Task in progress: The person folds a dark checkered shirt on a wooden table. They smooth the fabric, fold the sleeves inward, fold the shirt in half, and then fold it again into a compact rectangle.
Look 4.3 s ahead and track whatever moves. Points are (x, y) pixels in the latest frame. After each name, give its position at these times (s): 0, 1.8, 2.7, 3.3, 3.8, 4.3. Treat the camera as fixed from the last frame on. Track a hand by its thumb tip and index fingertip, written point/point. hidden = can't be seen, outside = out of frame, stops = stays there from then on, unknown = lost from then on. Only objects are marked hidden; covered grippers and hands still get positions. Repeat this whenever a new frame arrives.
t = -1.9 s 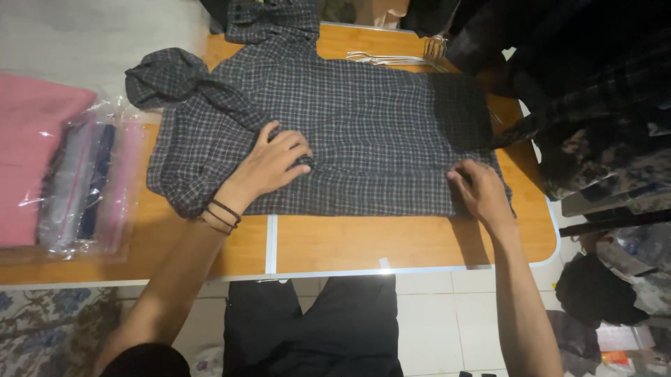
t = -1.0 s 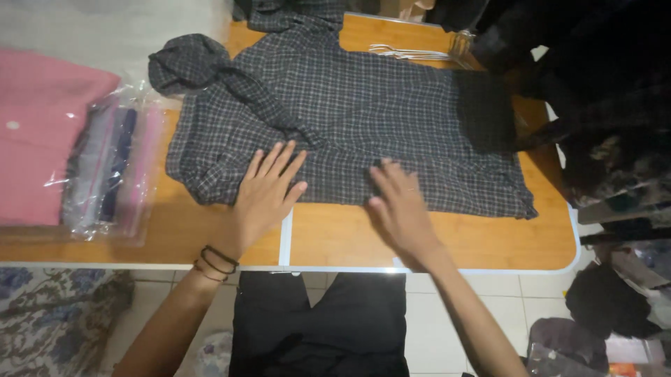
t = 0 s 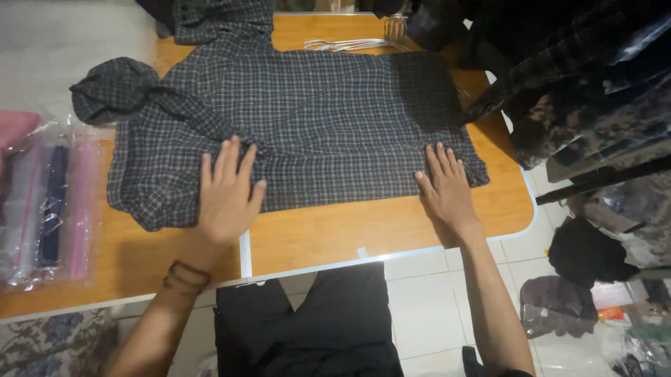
dark checkered shirt: (302, 128) (308, 133) (257, 120) (263, 123) (272, 125) (281, 126)
right hand: (419, 174)/(431, 148) (402, 165)/(416, 137) (338, 26)/(323, 36) (445, 27)/(419, 38) (421, 33)/(389, 69) (416, 111)/(410, 97)

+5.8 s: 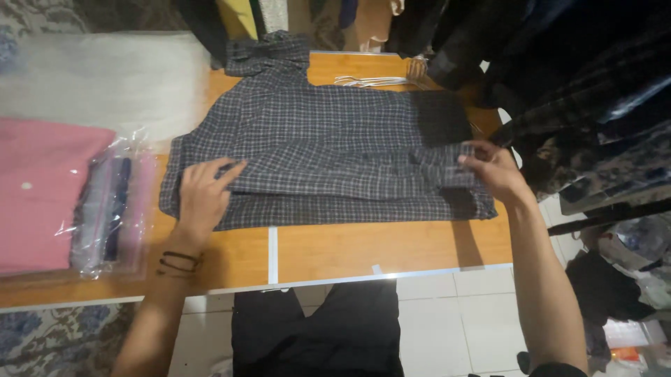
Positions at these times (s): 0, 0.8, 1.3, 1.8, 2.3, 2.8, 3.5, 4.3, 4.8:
left hand: (222, 187)/(245, 164) (272, 203)/(281, 174) (313, 180)/(300, 151) (268, 190)/(248, 165) (285, 184)/(278, 154) (340, 185)/(330, 157) (337, 192)/(329, 169) (250, 195)/(241, 169) (241, 202)/(230, 173)
right hand: (459, 165)/(461, 149) (453, 174)/(468, 157) (411, 187)/(426, 164) (405, 193)/(418, 168) (430, 185)/(435, 167) (414, 197)/(426, 173) stops

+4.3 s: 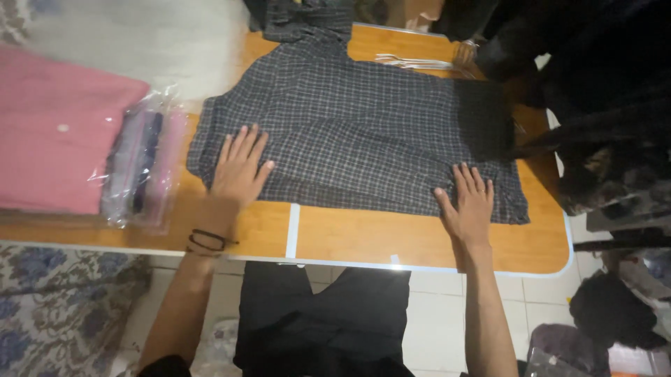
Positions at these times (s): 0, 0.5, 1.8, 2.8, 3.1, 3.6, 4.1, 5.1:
dark checkered shirt: (354, 136) (354, 134) (347, 143) (358, 139) (353, 151) (347, 162) (350, 167) (361, 164)
left hand: (274, 164)/(269, 136) (264, 170)/(257, 139) (291, 50)/(267, 30) (268, 44)/(264, 36) (262, 79)/(257, 67) (248, 142)/(240, 128) (245, 160)/(240, 145) (242, 159)/(235, 140)
right hand: (437, 191)/(456, 166) (436, 188)/(455, 166) (479, 88)/(480, 70) (505, 92)/(507, 83) (500, 125)/(502, 115) (501, 168)/(501, 159) (501, 194)/(502, 186) (494, 204)/(497, 199)

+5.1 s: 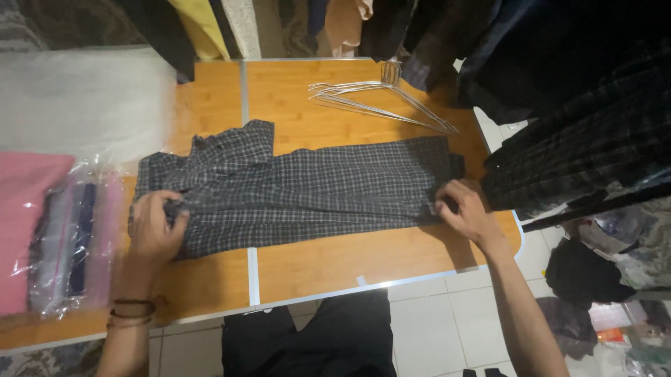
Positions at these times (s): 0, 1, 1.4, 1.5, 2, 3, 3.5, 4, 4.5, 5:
dark checkered shirt: (306, 194) (304, 198) (309, 198) (309, 197) (306, 194) (293, 196) (303, 198) (307, 197) (308, 195) (312, 193)
left hand: (186, 213)/(175, 196) (387, 229)/(396, 207) (312, 185)/(297, 160) (309, 184)/(295, 158) (215, 145)/(206, 129) (193, 188)/(195, 173) (171, 164)/(163, 172) (175, 164)/(182, 162) (179, 169)/(174, 184) (168, 151)/(174, 155)
right hand: (439, 206)/(442, 199) (394, 161)/(400, 139) (381, 168)/(394, 147) (380, 167)/(394, 146) (380, 167)/(395, 148) (294, 174)/(299, 151) (403, 164)/(414, 152) (432, 162)/(457, 166) (438, 156)/(450, 158) (448, 139)/(453, 139)

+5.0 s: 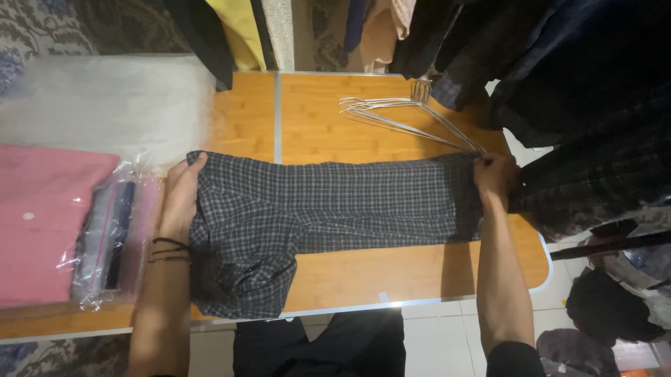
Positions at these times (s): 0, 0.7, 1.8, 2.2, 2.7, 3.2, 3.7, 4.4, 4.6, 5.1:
dark checkered shirt: (338, 205) (338, 201) (332, 198) (332, 199) (333, 197) (326, 196) (324, 196) (328, 192) stops
left hand: (203, 155)/(208, 159) (205, 149)/(207, 150) (276, 152)/(274, 149) (253, 148)/(249, 140) (238, 151)/(234, 143) (318, 182)/(307, 156) (318, 186)/(307, 156) (324, 193)/(319, 164) (323, 194)/(318, 165) (329, 220)/(325, 184)
right hand: (477, 159)/(482, 160) (473, 152)/(477, 152) (401, 145)/(405, 145) (398, 146)/(403, 146) (402, 142)/(409, 139) (336, 181)/(338, 155) (399, 166)/(410, 145) (438, 190)/(455, 173) (437, 189)/(453, 171) (410, 195)/(419, 172)

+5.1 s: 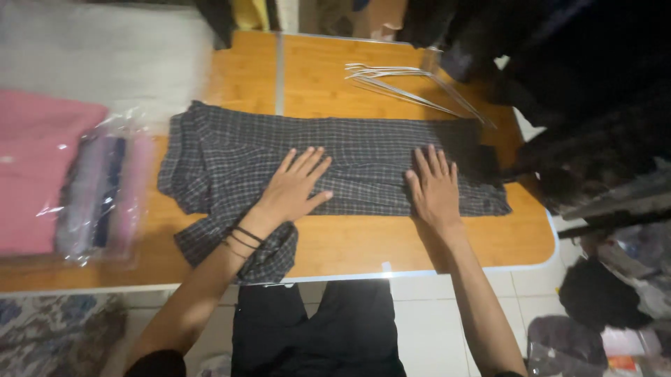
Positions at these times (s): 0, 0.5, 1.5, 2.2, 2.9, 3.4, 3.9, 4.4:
dark checkered shirt: (330, 168) (327, 168) (319, 175) (319, 177) (315, 181) (320, 172) (319, 167) (321, 159)
left hand: (329, 195)/(327, 158) (245, 191)/(233, 163) (252, 258)/(243, 246) (287, 215)/(284, 203) (308, 209)/(320, 179) (264, 237)/(249, 188) (230, 165)/(225, 153) (229, 128)/(221, 112)
right hand: (413, 173)/(423, 151) (400, 179)/(415, 151) (263, 300)/(262, 258) (293, 234)/(284, 191) (314, 199)/(321, 146) (447, 87)/(456, 80) (579, 43)/(572, 26) (566, 6)/(545, 4)

